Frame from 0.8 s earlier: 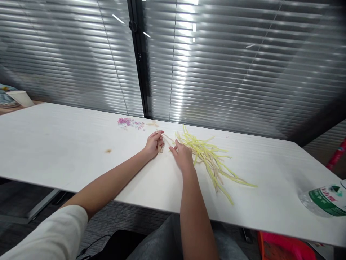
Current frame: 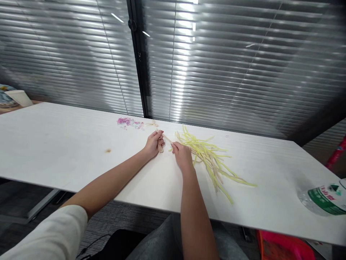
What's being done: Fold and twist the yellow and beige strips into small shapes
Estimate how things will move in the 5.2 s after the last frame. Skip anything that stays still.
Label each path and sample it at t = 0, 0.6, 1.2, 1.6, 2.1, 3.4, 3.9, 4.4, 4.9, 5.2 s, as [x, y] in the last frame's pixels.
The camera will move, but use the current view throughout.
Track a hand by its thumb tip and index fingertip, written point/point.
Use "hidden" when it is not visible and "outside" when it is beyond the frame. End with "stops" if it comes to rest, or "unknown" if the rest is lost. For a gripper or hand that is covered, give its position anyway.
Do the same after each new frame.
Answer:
beige pipe cleaner strip: [166, 138] [163, 134] [166, 137] [166, 137] [167, 136] [173, 139] [174, 140] [173, 138] [170, 139] [170, 139]
left hand: [163, 130]/[162, 132] [171, 138]/[170, 139] [166, 133]/[164, 136] [167, 134]/[164, 137] [164, 132]/[162, 134] [173, 141]/[170, 143] [174, 141]/[174, 142] [174, 142]/[173, 145] [174, 142]/[171, 146] [174, 142]/[171, 147]
right hand: [173, 145]/[171, 148] [173, 143]/[170, 145] [173, 144]/[172, 142] [173, 144]/[171, 145] [176, 143]/[175, 144] [175, 138]/[176, 135] [177, 140]/[179, 133] [176, 143]/[176, 132] [176, 145]/[172, 134] [175, 144]/[171, 135]

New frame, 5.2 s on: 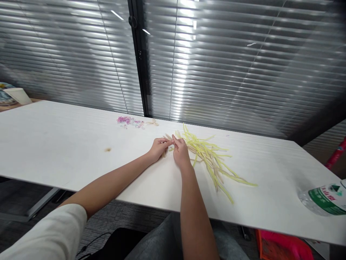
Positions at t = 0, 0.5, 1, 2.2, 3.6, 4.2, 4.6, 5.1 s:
beige pipe cleaner strip: [170, 139] [172, 136] [168, 136] [169, 135] [163, 142] [164, 142] [167, 139] [168, 135]
left hand: [175, 141]/[171, 146] [173, 139]/[171, 144] [173, 139]/[173, 142] [171, 136]/[171, 137] [162, 135]/[159, 130] [164, 133]/[161, 128] [165, 133]/[164, 126] [166, 132]/[169, 130]
right hand: [176, 144]/[171, 134] [176, 141]/[175, 137] [176, 141]/[171, 141] [175, 142]/[172, 140] [166, 146]/[165, 144] [164, 146]/[164, 141] [170, 142]/[167, 143] [170, 140]/[166, 146]

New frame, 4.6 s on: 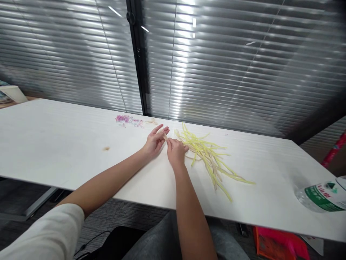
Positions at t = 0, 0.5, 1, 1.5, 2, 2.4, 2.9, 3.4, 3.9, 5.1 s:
beige pipe cleaner strip: [166, 138] [167, 134] [164, 138] [164, 138] [167, 140] [167, 140] [166, 140] [163, 138] [157, 144] [164, 140]
left hand: [164, 132]/[163, 125] [165, 131]/[168, 129] [162, 130]/[164, 129] [165, 131]/[165, 131] [168, 132]/[169, 135] [167, 132]/[168, 135] [166, 131]/[166, 133] [163, 129]/[164, 131] [154, 129]/[154, 136] [165, 132]/[166, 132]
right hand: [169, 141]/[166, 142] [169, 139]/[165, 144] [166, 141]/[162, 146] [164, 142]/[161, 143] [168, 144]/[166, 144] [169, 144]/[167, 145] [167, 143]/[165, 146] [163, 142]/[161, 146] [159, 147]/[157, 153] [166, 144]/[164, 145]

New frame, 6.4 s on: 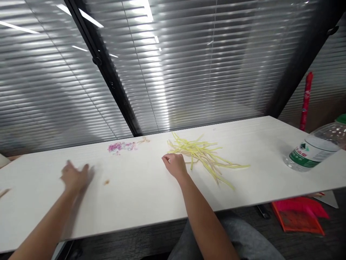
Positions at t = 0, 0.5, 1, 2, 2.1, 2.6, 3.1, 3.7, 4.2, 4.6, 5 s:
yellow pipe cleaner strip: hidden hidden [189, 143] [192, 142] [192, 142] [181, 144] [165, 152] [159, 152] [158, 150] stops
left hand: [89, 164]/[75, 160] [172, 156]/[174, 152] [170, 158]/[173, 155] [166, 155]/[167, 150] [167, 154]/[168, 150] [165, 152]/[168, 153] [157, 147]/[158, 147] [155, 147]/[156, 146] [157, 147]/[158, 146] [154, 146]/[154, 147] [154, 146]/[154, 147]
right hand: [164, 158]/[163, 161] [182, 149]/[186, 144] [184, 146]/[185, 140] [192, 143]/[194, 141] [192, 143]/[194, 142] [181, 145]/[181, 145] [172, 151]/[168, 149] [169, 156]/[164, 156] [171, 156]/[165, 157] [164, 157]/[163, 154] [164, 157]/[164, 157]

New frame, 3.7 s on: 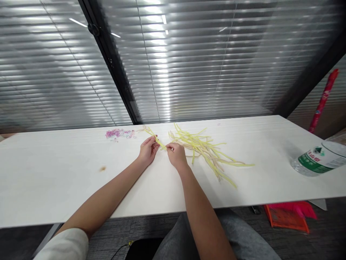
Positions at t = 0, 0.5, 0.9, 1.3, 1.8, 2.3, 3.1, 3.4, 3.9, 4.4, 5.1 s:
yellow pipe cleaner strip: [159, 142] [159, 141] [157, 140] [156, 140] [156, 140] [156, 139] [158, 148] [159, 150] [159, 152] [160, 151] [164, 141]
left hand: [156, 137]/[156, 136] [157, 137]/[158, 136] [154, 136]/[154, 136] [154, 136]/[154, 137] [154, 136]/[154, 135] [154, 136]/[153, 135] [159, 141]/[154, 145] [161, 142]/[156, 146] [161, 143]/[157, 146] [162, 141]/[162, 144] [162, 146]/[165, 143]
right hand: [169, 148]/[164, 147] [171, 148]/[166, 148] [164, 148]/[163, 145] [164, 148]/[164, 148] [166, 148]/[165, 149] [167, 147]/[165, 151] [163, 149]/[157, 145] [163, 149]/[157, 147] [163, 149]/[157, 146] [163, 150]/[158, 149] [162, 148]/[163, 149]

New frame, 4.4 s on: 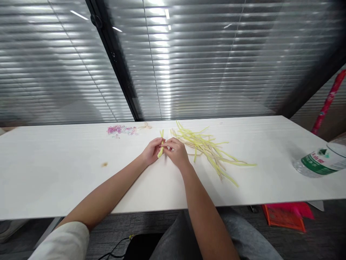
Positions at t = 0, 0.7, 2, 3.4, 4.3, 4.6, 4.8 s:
yellow pipe cleaner strip: [162, 148] [166, 139] [164, 136] [171, 144] [145, 135] [137, 143] [137, 143]
left hand: [164, 139]/[164, 141] [164, 143]/[167, 140] [166, 141]/[168, 141] [172, 148]/[174, 154] [157, 134]/[155, 128] [167, 144]/[166, 135] [168, 146]/[169, 139]
right hand: [165, 147]/[160, 146] [164, 145]/[165, 146] [164, 146]/[165, 145] [173, 136]/[173, 144] unknown

